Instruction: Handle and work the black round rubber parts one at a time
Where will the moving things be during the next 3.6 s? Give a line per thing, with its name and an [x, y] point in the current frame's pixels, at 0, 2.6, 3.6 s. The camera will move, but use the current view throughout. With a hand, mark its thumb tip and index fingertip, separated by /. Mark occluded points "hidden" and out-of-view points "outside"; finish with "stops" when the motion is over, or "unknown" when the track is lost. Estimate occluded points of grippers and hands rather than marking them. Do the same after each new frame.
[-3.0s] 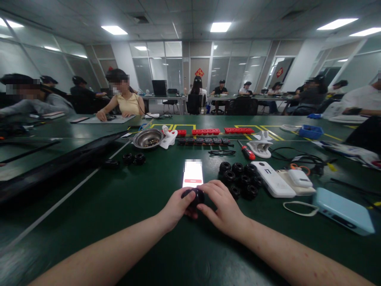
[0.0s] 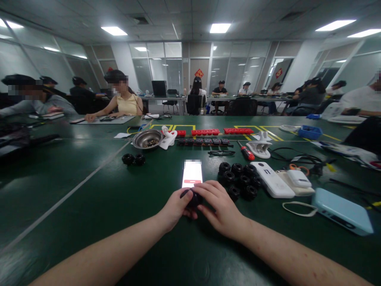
black round rubber part: [192, 199] [189, 192] [192, 191]
left hand: [195, 191]/[199, 194] [192, 196]/[199, 196] [187, 190]/[202, 184]
right hand: [201, 205]/[193, 190] [197, 192]/[189, 187] [195, 201]/[185, 190]

